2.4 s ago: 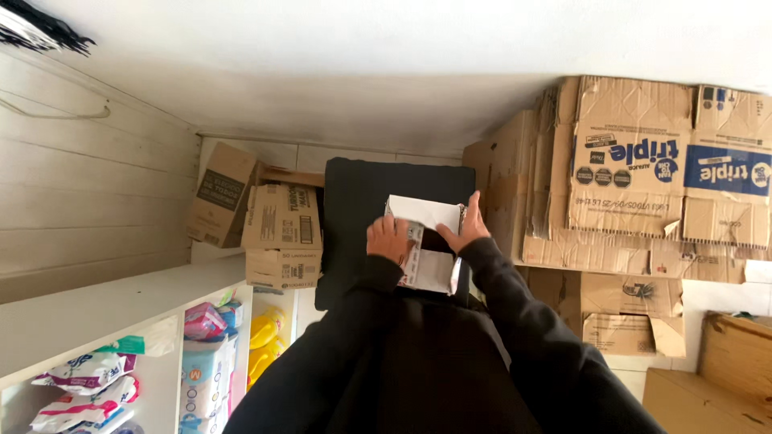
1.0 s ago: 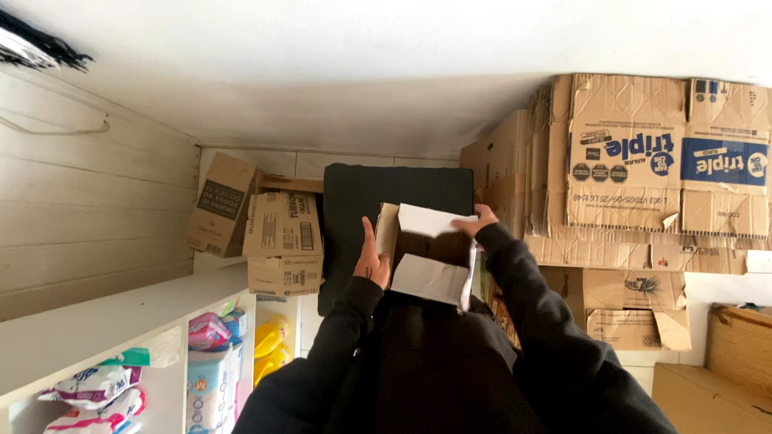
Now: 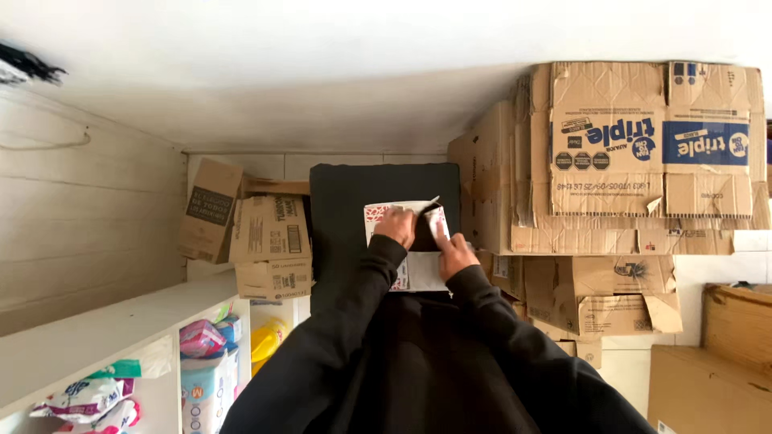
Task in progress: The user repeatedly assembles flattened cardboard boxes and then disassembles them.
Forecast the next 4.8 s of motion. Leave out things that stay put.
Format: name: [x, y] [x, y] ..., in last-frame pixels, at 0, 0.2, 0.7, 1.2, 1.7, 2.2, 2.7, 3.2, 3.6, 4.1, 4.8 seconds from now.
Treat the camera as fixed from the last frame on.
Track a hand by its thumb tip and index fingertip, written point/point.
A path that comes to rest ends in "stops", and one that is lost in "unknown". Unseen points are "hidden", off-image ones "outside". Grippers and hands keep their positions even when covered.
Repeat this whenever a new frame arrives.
small white cardboard box with red print: [407, 246] [410, 249] [407, 251] [407, 246] [405, 241] [406, 245] [425, 263] [496, 330] [565, 405] [596, 363] [622, 367]
left hand: [417, 223]/[412, 219] [417, 212]/[406, 221] [395, 257]/[412, 243] [398, 261]/[388, 243] [384, 233]/[403, 205] [396, 253]/[366, 242] [417, 275]/[383, 253] [485, 352]/[451, 303] [556, 415]/[537, 363] [554, 341]/[578, 327] [548, 316]/[552, 305]
right hand: [447, 253]/[437, 222] [431, 258]/[417, 232] [418, 272]/[405, 251] [404, 275]/[404, 263] [408, 271]/[400, 250] [424, 262]/[448, 246] [446, 283]/[461, 269] [514, 367]/[510, 351] [547, 431]/[545, 421] [566, 385]/[579, 391] [608, 372]/[628, 373]

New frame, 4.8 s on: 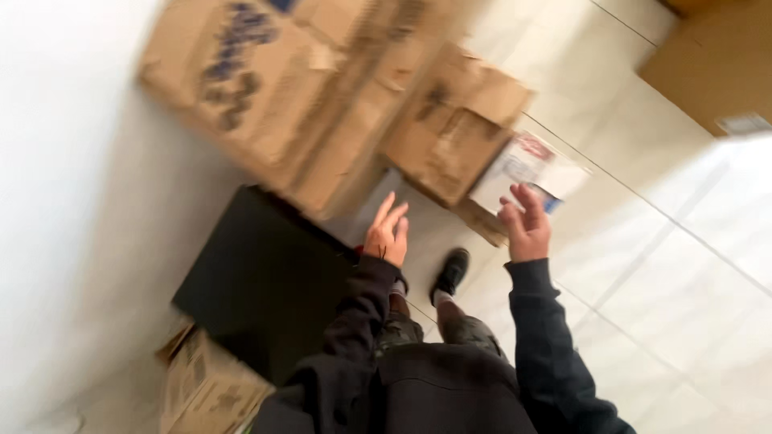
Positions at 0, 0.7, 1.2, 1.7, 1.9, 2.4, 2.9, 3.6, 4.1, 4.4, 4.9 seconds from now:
small brown box with blue triple logo: [247, 60] [293, 5] [295, 61] [261, 277] [246, 301] [237, 315] [245, 297] [260, 292] [251, 297] [263, 288] [277, 292]
left hand: [407, 220]/[406, 206] [331, 131]/[273, 78] [286, 181]/[289, 160] [274, 361]/[276, 348] [220, 384]/[232, 368] [235, 367]/[241, 356] [231, 371]/[192, 364] [266, 284]/[228, 259] [197, 278]/[202, 273] [232, 277]/[234, 267] [272, 317]/[247, 293]
right hand: [500, 207]/[522, 184] [400, 203]/[390, 181] [402, 197]/[406, 174] [359, 212]/[336, 197] [333, 227]/[311, 213] [276, 301]/[220, 277] [297, 269]/[237, 257] [250, 329]/[228, 257] [290, 288]/[243, 272] [288, 295]/[253, 264] [306, 285]/[289, 262]

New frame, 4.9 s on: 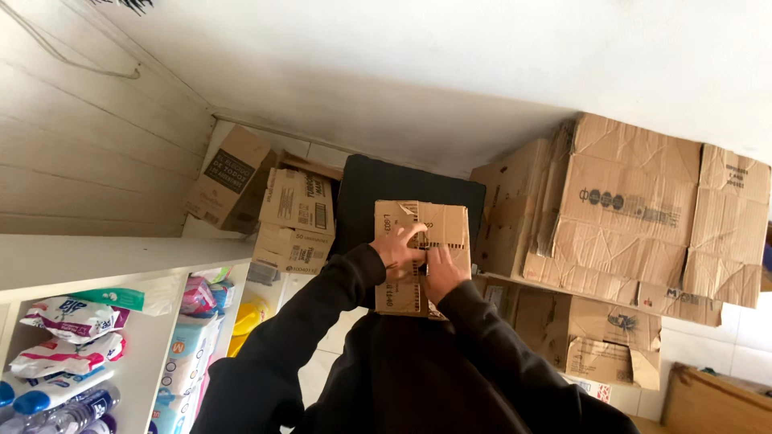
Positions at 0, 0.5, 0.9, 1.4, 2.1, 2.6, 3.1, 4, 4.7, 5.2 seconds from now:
small brown box with blue triple logo: [421, 257] [416, 249] [430, 247] [431, 249] [434, 226] [427, 247] [427, 250] [423, 255] [416, 253] [409, 254]
left hand: [419, 273]/[432, 245] [409, 252]/[403, 240] [413, 239]/[421, 233] [391, 232]/[379, 227] [418, 284]/[392, 220] [399, 297]/[414, 260] [396, 275]/[372, 267] [434, 232]/[438, 216] [425, 231]/[423, 228] [408, 251]/[408, 222]
right hand: [427, 273]/[437, 249] [418, 298]/[428, 291] [435, 275]/[438, 248] [490, 228]/[472, 234] [459, 261]/[456, 249] [424, 221]/[485, 190] [482, 225]/[465, 227] [458, 246]/[461, 217] [415, 270]/[427, 242] [399, 278]/[413, 256]

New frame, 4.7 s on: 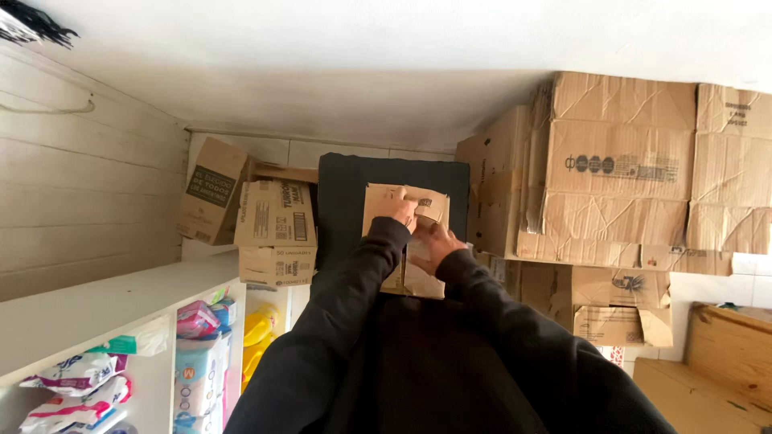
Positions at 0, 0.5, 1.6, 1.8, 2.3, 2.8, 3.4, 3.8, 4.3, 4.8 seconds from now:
small brown box with blue triple logo: [407, 240] [400, 242] [408, 245] [411, 244] [419, 248] [537, 314] [614, 429] [621, 392] [613, 383] [631, 385]
left hand: [413, 216]/[411, 213] [399, 239]/[395, 208] [374, 243]/[363, 215] [395, 268]/[372, 238] [401, 262]/[383, 244] [503, 319]/[491, 285] [624, 423]/[622, 384] [601, 374]/[609, 342] [585, 360]/[595, 328] [597, 321]/[593, 318]
right hand: [407, 258]/[416, 228] [394, 268]/[405, 242] [440, 265]/[430, 254] [429, 262]/[443, 236] [445, 258]/[459, 248] [551, 365]/[579, 335] outside [600, 413]/[599, 411] [610, 406]/[593, 407] [600, 342]/[605, 340]

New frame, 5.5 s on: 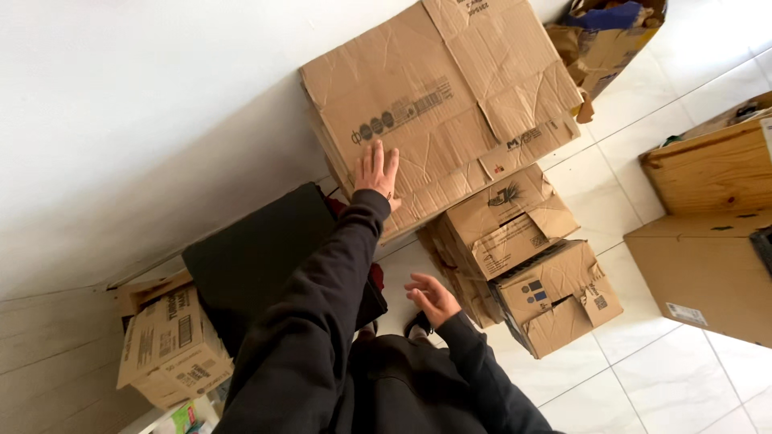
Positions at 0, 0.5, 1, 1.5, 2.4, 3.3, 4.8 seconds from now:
larger brown box with black print: [437, 99] [423, 122] [332, 267] [282, 286] [257, 296] [291, 281] [278, 292]
left hand: [395, 197]/[392, 145] [378, 215]/[387, 193] [260, 355]/[272, 333] [222, 348]/[220, 337] [226, 355]/[202, 329] [288, 235]/[274, 212] [278, 338]/[257, 313]
right hand: [413, 290]/[413, 269] [454, 270]/[460, 254] [416, 262]/[418, 253] [355, 263]/[361, 248] [266, 269]/[265, 218] [313, 269]/[293, 233] [321, 330]/[304, 306]

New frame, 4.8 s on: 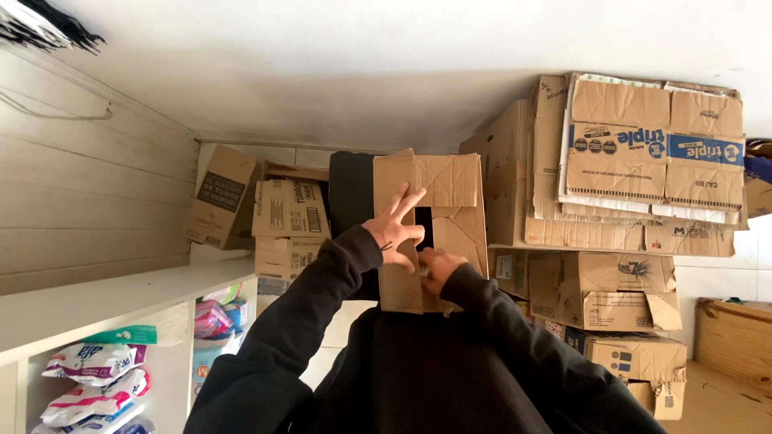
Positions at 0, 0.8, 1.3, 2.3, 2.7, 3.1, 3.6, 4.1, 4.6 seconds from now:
left hand: [413, 270]/[413, 239] [412, 242]/[433, 219] [393, 215]/[377, 210] [410, 321]/[395, 248] [428, 298]/[434, 253] [413, 308]/[381, 285] [403, 316]/[380, 278] [407, 295]/[386, 293] [422, 279]/[401, 239]
right hand: [423, 283]/[416, 255] [429, 278]/[424, 254] [511, 213]/[483, 215] [478, 244]/[472, 246] [441, 168]/[475, 140] [466, 179]/[460, 155] [455, 203]/[478, 168] [481, 214]/[490, 202] [470, 211]/[493, 183]

